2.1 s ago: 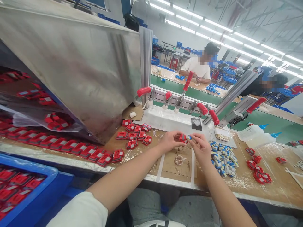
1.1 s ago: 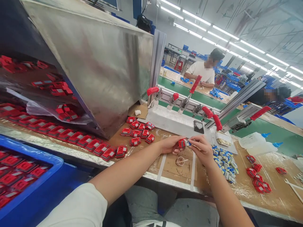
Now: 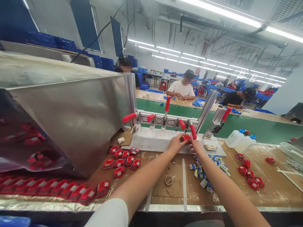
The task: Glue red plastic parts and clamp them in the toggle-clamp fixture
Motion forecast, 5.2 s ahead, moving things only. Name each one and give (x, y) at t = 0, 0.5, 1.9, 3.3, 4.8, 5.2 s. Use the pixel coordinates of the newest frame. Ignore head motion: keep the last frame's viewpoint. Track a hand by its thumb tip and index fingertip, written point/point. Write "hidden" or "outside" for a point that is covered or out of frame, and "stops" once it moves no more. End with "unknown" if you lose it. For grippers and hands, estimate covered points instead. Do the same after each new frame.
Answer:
red toggle clamp lever: (193, 132) (193, 132) (193, 133) (193, 135) (191, 137) (188, 135)
right hand: (189, 135)/(188, 142) (186, 141)/(185, 137) (192, 136)/(192, 133) (185, 144)/(185, 133) (188, 131)/(188, 137) (185, 135)/(186, 137)

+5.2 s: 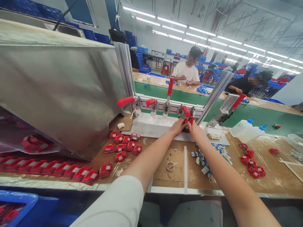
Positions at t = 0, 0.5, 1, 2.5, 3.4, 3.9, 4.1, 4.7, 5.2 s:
red plastic housing: hidden (137, 151) (148, 151) (173, 150) stops
thin glue applicator stick: (173, 165) (173, 165) (172, 165) (180, 147) (174, 161) (179, 148) (179, 147) (179, 148) (180, 150)
left hand: (187, 124)/(188, 119) (147, 147)/(146, 144) (148, 155)/(151, 148) (174, 155)/(176, 148) (172, 152)/(176, 146) stops
right hand: (188, 122)/(189, 125) (179, 160)/(188, 166) (169, 163)/(177, 166) (183, 143)/(184, 150) (173, 160)/(181, 166) (181, 144)/(183, 152) (181, 144)/(183, 151) (181, 144)/(183, 151) (184, 145)/(187, 154)

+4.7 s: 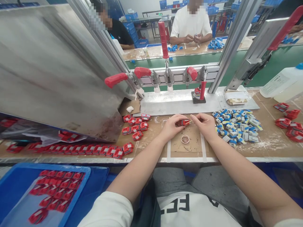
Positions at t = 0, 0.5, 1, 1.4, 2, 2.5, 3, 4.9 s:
red plastic housing: (184, 122) (183, 122) (180, 117) (185, 122) (213, 137) (245, 129) (261, 111) (238, 89)
red toggle clamp lever: (285, 30) (285, 30) (285, 30) (285, 30) (285, 30) (285, 30) (285, 30) (261, 82)
thin glue applicator stick: (190, 120) (191, 122) (187, 140) stops
small blue-and-white insert: hidden hidden hidden (208, 118) (223, 137) (252, 129) hidden hidden
left hand: (185, 126)/(189, 120) (185, 125)/(188, 119) (184, 121)/(180, 113) (187, 128)/(184, 114) (213, 146)/(211, 130) (241, 136)/(246, 124) (251, 117)/(262, 109) (238, 94)/(236, 90)
right hand: (191, 116)/(196, 124) (195, 117)/(200, 125) (206, 119)/(208, 122) (207, 122)/(204, 117) (221, 143)/(217, 133) (250, 133)/(246, 125) (255, 112)/(249, 105) (260, 86)/(253, 80)

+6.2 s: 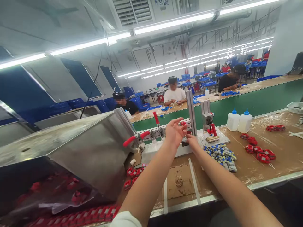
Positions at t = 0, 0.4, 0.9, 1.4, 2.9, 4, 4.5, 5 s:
red plastic housing: hidden hidden (144, 176) (158, 163) (175, 167) (165, 162) (172, 167) (172, 166)
thin glue applicator stick: (180, 180) (180, 180) (179, 178) (177, 176) (175, 161) (178, 178) stops
left hand: (179, 120)/(181, 119) (174, 102)/(176, 102) (147, 178)/(145, 172) (161, 164)/(159, 163) (177, 171)/(180, 162) (170, 162)/(167, 159) (176, 169)/(173, 163) (176, 168)/(175, 160)
right hand: (186, 139)/(184, 136) (184, 153)/(181, 151) (179, 176)/(187, 176) (177, 178)/(182, 179) (176, 156)/(182, 161) unknown

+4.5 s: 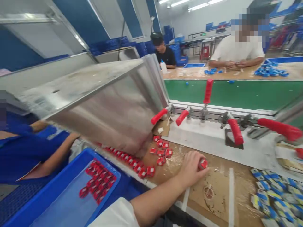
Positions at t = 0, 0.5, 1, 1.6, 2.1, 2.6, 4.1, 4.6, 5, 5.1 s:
red plastic housing: (203, 164) (204, 165) (205, 163) (206, 166) (206, 166) (206, 166) (218, 156) (219, 162) (216, 170) (216, 171)
thin glue applicator stick: (209, 190) (209, 190) (210, 187) (216, 170) (213, 169) (215, 173) (211, 190) stops
small blue-and-white insert: hidden hidden hidden hidden hidden hidden (250, 165) (234, 164) (226, 173) (223, 172)
left hand: (208, 170)/(205, 159) (208, 171)/(211, 160) (207, 169)/(210, 161) (208, 172)/(212, 165) (209, 173)/(212, 166) (208, 172)/(212, 165) (226, 167)/(224, 156) (225, 176)/(225, 162) (216, 165)/(227, 169) (217, 165)/(224, 171)

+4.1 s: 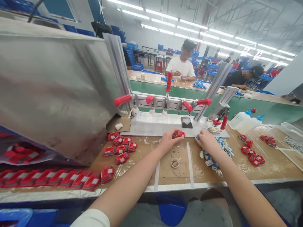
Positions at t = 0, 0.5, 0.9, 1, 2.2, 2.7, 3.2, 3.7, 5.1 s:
red plastic housing: (179, 134) (180, 137) (179, 141) (178, 142) (182, 133) (185, 120) (187, 118) (186, 118) (184, 117)
red toggle clamp lever: (204, 102) (204, 102) (204, 102) (204, 102) (204, 102) (204, 102) (204, 111) (194, 121) (189, 119)
red toggle clamp lever: (224, 122) (224, 122) (224, 122) (224, 122) (224, 122) (224, 122) (224, 122) (224, 122) (237, 95)
small blue-and-white insert: (197, 137) (189, 134) (185, 139) (183, 140) hidden hidden hidden hidden hidden
left hand: (184, 139)/(182, 134) (184, 143)/(183, 136) (178, 133)/(185, 139) (179, 134)/(184, 141) (179, 131)/(183, 132) (188, 125)/(186, 120) (189, 121)/(188, 116) stops
right hand: (197, 140)/(198, 140) (190, 136)/(186, 132) (191, 143)/(182, 138) (192, 144)/(181, 140) (181, 136)/(181, 126) (198, 108)/(195, 111) (200, 106)/(194, 104) (193, 119)/(190, 116) (237, 105)/(236, 103)

